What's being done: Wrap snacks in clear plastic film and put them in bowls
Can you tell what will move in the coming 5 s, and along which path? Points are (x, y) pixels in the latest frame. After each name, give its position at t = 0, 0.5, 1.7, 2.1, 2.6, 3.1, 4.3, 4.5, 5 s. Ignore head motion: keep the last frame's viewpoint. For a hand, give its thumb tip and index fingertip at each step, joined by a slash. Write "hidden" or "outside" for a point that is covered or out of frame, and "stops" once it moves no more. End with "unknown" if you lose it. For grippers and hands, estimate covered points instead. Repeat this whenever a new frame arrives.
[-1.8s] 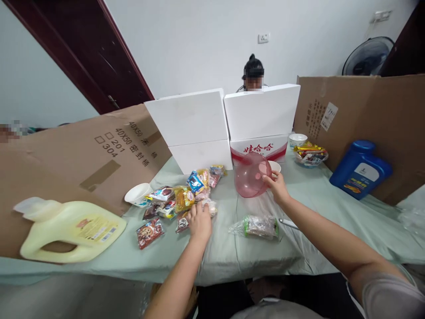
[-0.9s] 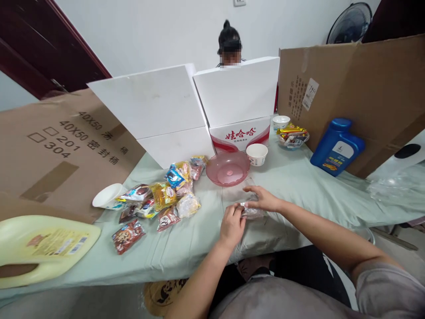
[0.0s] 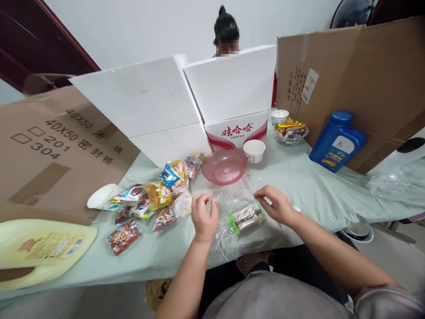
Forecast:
green-edged snack packet: (246, 218) (246, 218) (227, 164) (226, 170) stops
clear plastic film sheet: (234, 213) (237, 218) (236, 220) (237, 215) (240, 223) (231, 230) (235, 224) (236, 223) (255, 226)
left hand: (213, 197)/(213, 194) (237, 274)/(239, 270) (227, 172)/(226, 159) (245, 270)/(242, 241) (208, 229)/(208, 232) (200, 226)/(193, 220) (205, 227)/(200, 221) (205, 227)/(203, 222) (257, 250)/(263, 233)
right hand: (258, 195)/(251, 194) (267, 213)/(262, 212) (260, 214)/(254, 211) (260, 234)/(256, 217) (270, 224)/(269, 224) (261, 213)/(259, 202) (265, 214)/(264, 207) (266, 216)/(267, 206) (272, 237)/(265, 223)

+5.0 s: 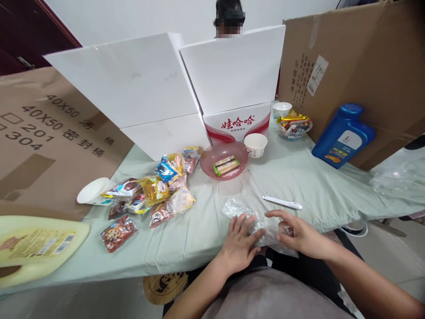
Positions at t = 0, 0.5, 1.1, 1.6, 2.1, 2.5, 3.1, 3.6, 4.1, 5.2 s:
clear plastic film sheet: (256, 223) (237, 215) (243, 214) (246, 207) (240, 201) (240, 198) (233, 201) (251, 143) hidden hidden
white utility knife: (283, 202) (283, 202) (283, 202) (283, 202) (283, 202) (283, 202) (283, 202) (283, 202) (283, 202) (253, 207)
yellow snack packet: (181, 200) (181, 200) (181, 200) (181, 200) (181, 200) (181, 200) (181, 200) (181, 200) (181, 200) (236, 206)
clear plastic film sheet: (181, 200) (181, 200) (181, 200) (181, 200) (181, 200) (181, 200) (181, 200) (181, 200) (181, 200) (236, 206)
left hand: (258, 248)/(265, 230) (256, 248)/(259, 228) (248, 232)/(250, 231) (242, 210)/(247, 206) (235, 208)/(235, 191) (238, 207)/(242, 200) (226, 203)/(229, 201) (229, 204)/(232, 203) (225, 205)/(228, 200) (239, 214)/(225, 199)
right hand: (275, 235)/(268, 221) (230, 204)/(227, 198) (244, 204)/(238, 196) (258, 225)/(251, 219) (240, 192)/(242, 193) (244, 188)/(245, 187) (243, 207)/(234, 202) (251, 139)/(250, 139) (268, 188)/(266, 186) (258, 214)/(248, 207)

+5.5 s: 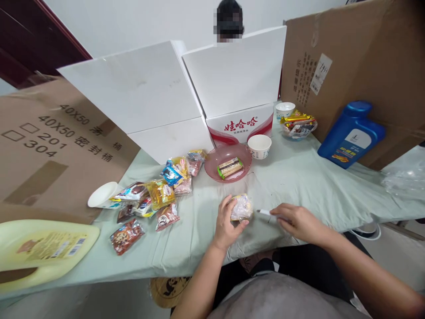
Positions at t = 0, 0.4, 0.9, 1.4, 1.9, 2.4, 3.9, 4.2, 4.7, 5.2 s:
white utility knife: (269, 213) (300, 202) stops
yellow snack packet: (240, 207) (242, 211) (244, 209) (245, 209) (248, 208) (208, 181) (235, 169) stops
clear plastic film sheet: (240, 207) (236, 205) (230, 211) (241, 219) (239, 215) (231, 215) (238, 220) (243, 218) (252, 213) (250, 220)
left hand: (246, 220)/(237, 201) (228, 208)/(227, 208) (201, 220)/(192, 212) (235, 223)/(239, 219) (250, 213)/(250, 198) (201, 179)/(202, 177) (213, 249)/(218, 249) (216, 226)/(216, 227) (226, 209)/(224, 206) (222, 211)/(219, 204)
right hand: (280, 218)/(269, 214) (264, 214)/(259, 202) (266, 208)/(259, 211) (273, 223)/(262, 224) (259, 206)/(248, 199) (250, 211)/(245, 198) (269, 242)/(263, 229) (269, 229)/(261, 225) (280, 208)/(278, 200) (283, 208)/(282, 202)

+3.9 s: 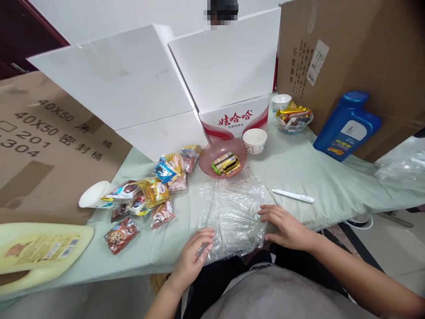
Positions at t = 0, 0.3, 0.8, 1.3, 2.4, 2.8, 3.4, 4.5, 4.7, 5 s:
clear plastic film sheet: (234, 215) (239, 214) (248, 208) (246, 216) (241, 221) (246, 213) (245, 209) (260, 205) (257, 202) (253, 200)
left hand: (209, 245)/(214, 245) (212, 223)/(212, 223) (222, 205)/(220, 202) (218, 207)/(215, 201) (217, 230)/(212, 209) (214, 232)/(219, 232) (217, 207)/(215, 201) (262, 249)/(271, 230) (260, 243)/(263, 218) (258, 241)/(257, 210)
right hand: (264, 236)/(259, 224) (265, 223)/(257, 220) (275, 203)/(274, 195) (279, 202)/(278, 197) (270, 238)/(263, 208) (281, 221)/(276, 222) (270, 198)/(272, 192) (271, 230)/(264, 231) (253, 192)/(250, 191) (243, 190)/(242, 190)

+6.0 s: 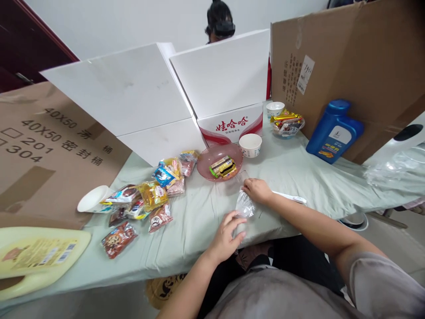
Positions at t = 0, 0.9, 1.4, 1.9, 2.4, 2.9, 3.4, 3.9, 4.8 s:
clear plastic film sheet: (244, 206) (246, 205) (245, 206) (245, 206) (245, 203) (248, 207) (247, 207) (244, 197) (247, 140)
left hand: (244, 232)/(246, 222) (240, 203)/(245, 202) (239, 203)/(245, 201) (239, 203)/(245, 201) (237, 203)/(244, 198) (239, 204)/(247, 197) (241, 206)/(249, 201) (234, 205)/(239, 188) (235, 201)/(240, 201)
right hand: (243, 188)/(245, 187) (259, 206)/(254, 205) (247, 219)/(245, 205) (246, 226)/(249, 216) (242, 222)/(242, 219) (260, 218)/(261, 215) (253, 221)/(249, 221) (245, 191)/(247, 192) (251, 143)/(247, 142)

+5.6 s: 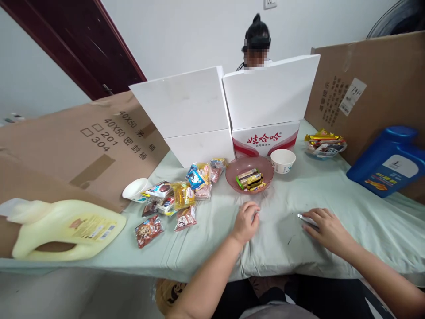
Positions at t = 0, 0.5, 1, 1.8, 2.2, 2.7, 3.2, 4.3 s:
white utility knife: (309, 221) (314, 224) (313, 222) (301, 216) (324, 228) stops
blue and yellow snack packet: (197, 176) (199, 174) (257, 219) (264, 219) (257, 221) (254, 221) (258, 224) (262, 221)
clear plastic film sheet: (197, 176) (199, 174) (257, 219) (264, 219) (253, 221) (249, 219) (251, 226) (256, 244)
left hand: (256, 213)/(261, 210) (203, 182)/(200, 169) (249, 217)/(251, 209) (260, 225)/(259, 215) (244, 217)/(246, 216) (236, 215)/(235, 211) (207, 217)/(209, 211) (266, 230)/(265, 212)
right hand: (304, 224)/(301, 216) (316, 230)/(310, 219) (318, 227)/(310, 219) (304, 219)/(296, 213) (261, 228)/(260, 215) (263, 225)/(261, 216) (292, 220)/(290, 217) (273, 261)/(270, 252)

